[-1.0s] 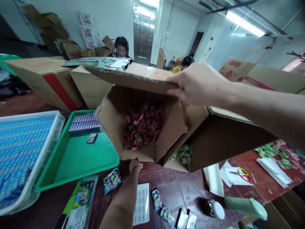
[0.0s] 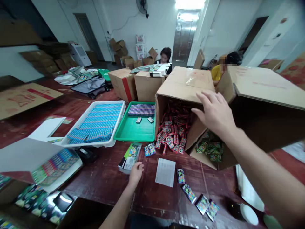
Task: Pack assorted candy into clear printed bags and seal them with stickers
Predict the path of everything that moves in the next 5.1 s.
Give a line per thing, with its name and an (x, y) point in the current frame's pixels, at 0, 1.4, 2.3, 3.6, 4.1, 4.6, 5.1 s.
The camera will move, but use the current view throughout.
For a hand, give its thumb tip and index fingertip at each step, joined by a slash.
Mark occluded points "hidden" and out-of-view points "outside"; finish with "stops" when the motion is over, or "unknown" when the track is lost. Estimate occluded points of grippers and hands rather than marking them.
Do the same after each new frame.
rows of purple candy boxes: (142, 110) (139, 110) (137, 120) (138, 125) (136, 124) (134, 138) (136, 142)
left hand: (144, 162)/(142, 162) (134, 113)/(131, 110) (138, 110)/(139, 108) unknown
right hand: (192, 109)/(195, 95) (144, 113)/(148, 111) (143, 110)/(144, 111) (139, 113)/(142, 115) (131, 113)/(132, 114) (127, 123)/(128, 126) (142, 112)/(144, 113)

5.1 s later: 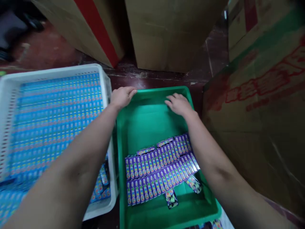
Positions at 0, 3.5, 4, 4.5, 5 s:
green plastic tray: (162, 156) (187, 196) stops
left hand: (138, 91)/(138, 90) outside outside outside outside
right hand: (167, 102)/(169, 99) outside outside outside outside

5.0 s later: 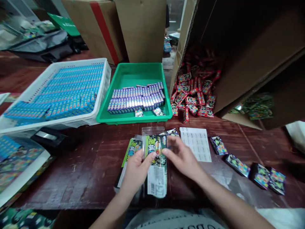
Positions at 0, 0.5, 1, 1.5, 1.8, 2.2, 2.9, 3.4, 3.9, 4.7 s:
clear bag with green print: (155, 162) (160, 178) (161, 179) (160, 180) (158, 179) (153, 177) (156, 172) stops
blue candy box: hidden hidden hidden hidden hidden hidden hidden (85, 99) (112, 113) (158, 139)
left hand: (155, 151)/(156, 148) (156, 162)/(151, 146) (152, 151)/(154, 149) (149, 155)/(150, 153) (145, 157)/(147, 153) (142, 152)/(147, 150) (91, 111)/(94, 95) (90, 110)/(87, 92) unknown
right hand: (164, 149)/(164, 141) (165, 161)/(166, 145) (165, 153)/(160, 150) (157, 152)/(159, 154) (153, 149)/(156, 153) (162, 159)/(155, 143) (169, 149)/(162, 129) (172, 147)/(167, 128) (157, 146)/(155, 122) (182, 155)/(181, 124)

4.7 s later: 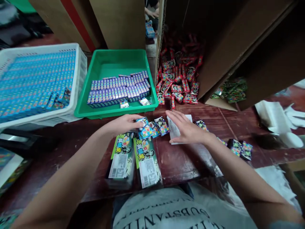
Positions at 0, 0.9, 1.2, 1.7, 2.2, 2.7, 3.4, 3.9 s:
clear bag with green print: (147, 161) (147, 161) (144, 159) (152, 168) (154, 174) (152, 174) (155, 170) (158, 159)
blue candy box: (144, 129) (149, 126) (150, 128) (191, 160) (182, 169) (176, 162) (178, 163) hidden
purple candy box: (162, 126) (159, 124) (159, 126) (204, 163) (192, 171) (183, 163) (184, 161) hidden
left hand: (146, 126)/(148, 121) (105, 130)/(104, 111) (131, 178)/(153, 168) (155, 178)/(167, 160) (173, 172)/(169, 158) (164, 156)/(166, 153) (167, 182)/(166, 151) (168, 169)/(169, 144)
right hand: (167, 142)/(164, 112) (160, 141)/(149, 112) (156, 137)/(146, 118) (195, 176)/(191, 147) (187, 183)/(180, 160) (181, 174)/(172, 155) (189, 178)/(180, 152) (186, 169)/(182, 148)

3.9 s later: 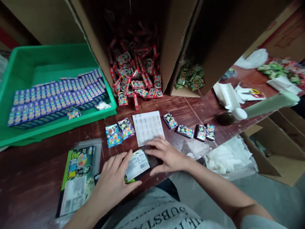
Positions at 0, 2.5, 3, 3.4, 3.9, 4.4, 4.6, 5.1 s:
clear bag with green print: (126, 170) (124, 172) (124, 172) (124, 172) (127, 178) (131, 176) (131, 172) (142, 173)
red candy box: hidden (161, 148) (161, 148) (158, 151) (152, 162) hidden hidden hidden
green candy box: hidden (174, 146) (172, 149) (167, 148) (161, 158) (152, 164) (151, 159) hidden
right hand: (154, 172)/(149, 151) (179, 145)/(178, 134) (171, 166)/(163, 140) (165, 168)/(159, 134) (159, 177)/(147, 154) (158, 174)/(146, 154) (157, 177)/(146, 149) (150, 151)/(150, 139)

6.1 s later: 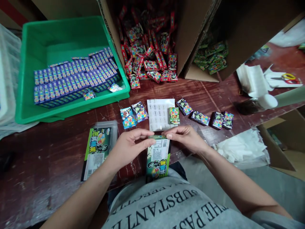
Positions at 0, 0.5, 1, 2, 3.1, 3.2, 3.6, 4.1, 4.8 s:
clear bag with green print: (158, 158) (160, 151) (159, 148) (162, 155) (103, 174) (101, 178) (103, 196) (108, 192) (100, 202)
left hand: (155, 141)/(155, 136) (160, 130)/(162, 133) (158, 127)/(159, 128) (161, 135)/(161, 133) (67, 198)/(61, 183) (66, 207)/(65, 194) (104, 177)/(105, 165) (105, 174)/(102, 164) (80, 213)/(89, 182)
right hand: (166, 137)/(164, 135) (151, 98)/(147, 92) (155, 107)/(156, 108) (165, 135)/(157, 119) (128, 152)/(135, 152) (123, 155)/(131, 153) (94, 174)/(103, 168) (98, 172)/(105, 168) (88, 191)/(92, 179)

